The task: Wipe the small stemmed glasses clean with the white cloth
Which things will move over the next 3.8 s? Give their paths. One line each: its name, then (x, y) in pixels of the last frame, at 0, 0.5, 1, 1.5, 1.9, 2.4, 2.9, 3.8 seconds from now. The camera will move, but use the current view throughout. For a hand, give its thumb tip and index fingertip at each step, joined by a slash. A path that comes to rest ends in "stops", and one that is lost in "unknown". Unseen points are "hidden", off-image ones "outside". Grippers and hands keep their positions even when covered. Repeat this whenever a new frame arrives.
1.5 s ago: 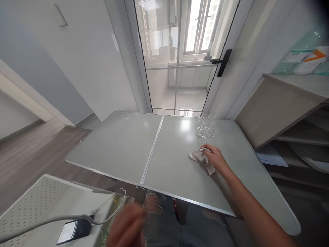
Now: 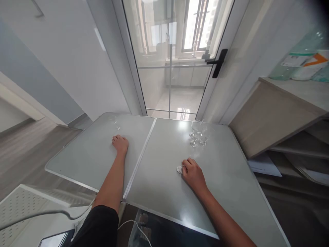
white cloth: (180, 169) (181, 171) (181, 169) (184, 148) (171, 157) (177, 154) (171, 157) (176, 153)
small stemmed glass: (117, 123) (118, 126) (140, 130) (167, 150) (168, 156) (169, 152) (168, 156) (170, 154)
left hand: (124, 139)/(121, 137) (124, 127)/(114, 124) (140, 130)/(139, 128) (165, 157)/(165, 147) (167, 161)/(168, 152) (166, 158)/(167, 148) stops
right hand: (187, 167)/(184, 169) (186, 167)/(184, 169) (187, 166)/(184, 165) (190, 148)/(190, 144) (171, 159)/(172, 150) (180, 154)/(180, 146) (175, 163)/(174, 147) (177, 155)/(178, 150)

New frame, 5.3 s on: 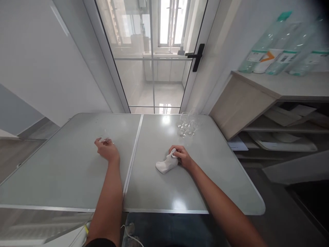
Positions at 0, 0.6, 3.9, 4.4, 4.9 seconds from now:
small stemmed glass: (104, 137) (110, 139) stops
left hand: (110, 141)/(102, 137) (128, 134)/(123, 128) unknown

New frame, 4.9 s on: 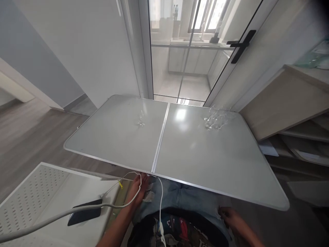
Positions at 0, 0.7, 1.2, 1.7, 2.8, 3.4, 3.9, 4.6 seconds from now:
white cloth: hidden (225, 207) (184, 192) (171, 203) (257, 113) (227, 121) (217, 116) hidden
small stemmed glass: (141, 119) (141, 119) (141, 119) (141, 119) (141, 119) (141, 119) (139, 114) (134, 117)
small stemmed glass: (209, 122) (209, 122) (209, 122) (209, 122) (209, 122) (207, 121) (200, 115) (148, 127)
white cable: (161, 206) (161, 206) (163, 206) (155, 229) (150, 196) stops
right hand: (217, 212)/(224, 219) (199, 204)/(196, 205) (165, 201)/(164, 206) (159, 233)/(155, 245) (226, 109)/(222, 107) (214, 114)/(214, 113) (204, 106)/(201, 107) (143, 120)/(145, 118)

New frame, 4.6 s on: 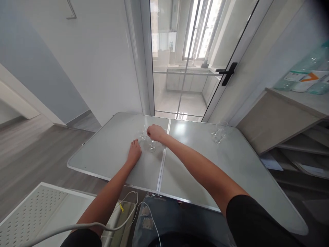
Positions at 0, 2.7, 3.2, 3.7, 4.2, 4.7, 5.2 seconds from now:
white cloth: hidden (188, 157) (153, 148) (153, 152) (154, 157) (186, 170) (205, 174)
small stemmed glass: (218, 137) (170, 156) (140, 163) (138, 154) (135, 153) (135, 153) (135, 149)
left hand: (139, 146)/(140, 140) (136, 145)/(136, 140) (130, 143)/(129, 140) (130, 141)/(130, 139) (129, 142)/(128, 140) (125, 153)/(125, 150) (142, 155)/(138, 151)
right hand: (148, 135)/(150, 133) (179, 147)/(172, 149) (142, 160)/(137, 161) (137, 148)/(135, 149) (155, 147)/(150, 144) (197, 178)/(194, 169) (215, 163)/(209, 168)

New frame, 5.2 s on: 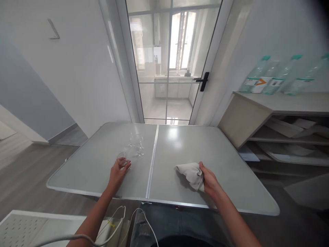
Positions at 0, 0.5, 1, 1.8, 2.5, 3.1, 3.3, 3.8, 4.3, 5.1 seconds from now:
white cloth: (192, 174) (186, 158) (175, 155) (175, 157) (177, 154) (177, 157) (176, 158) (187, 153) (181, 141) (179, 141)
small stemmed glass: (123, 158) (161, 153) (171, 156) (171, 157) (173, 156) (173, 158) (173, 159) (175, 156) (173, 148) (172, 149)
left hand: (130, 164)/(126, 160) (160, 161)/(159, 149) (171, 162)/(171, 151) (170, 162)/(171, 152) (170, 161)/(170, 152) (171, 163)/(171, 153) (170, 162)/(171, 153) (169, 160)/(171, 151) (168, 156)/(167, 152) (169, 158)/(168, 156)
right hand: (198, 163)/(195, 168) (188, 153)/(190, 154) (177, 157)/(175, 151) (180, 154)/(176, 149) (183, 151)/(179, 147) (183, 153)/(178, 148) (180, 153)/(176, 147) (198, 147)/(192, 145) (177, 159)/(172, 151) (176, 160)/(171, 152)

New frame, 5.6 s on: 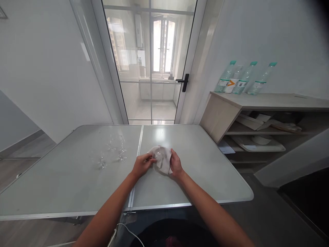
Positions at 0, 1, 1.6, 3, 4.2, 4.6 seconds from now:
white cloth: (162, 160) (156, 163) (153, 171) (161, 161) (161, 178) (160, 179)
small stemmed glass: (158, 156) (154, 155) (150, 152) (151, 155) (147, 153) (150, 153)
left hand: (155, 159)/(154, 158) (155, 159)/(149, 162) (153, 159)/(150, 145) (153, 164)/(150, 150) (150, 156)/(145, 142) (154, 158)/(150, 143)
right hand: (170, 148)/(158, 150) (156, 158)/(155, 159) (154, 163)/(154, 161) (159, 155)/(160, 154) (162, 169)/(153, 160) (159, 172)/(150, 164)

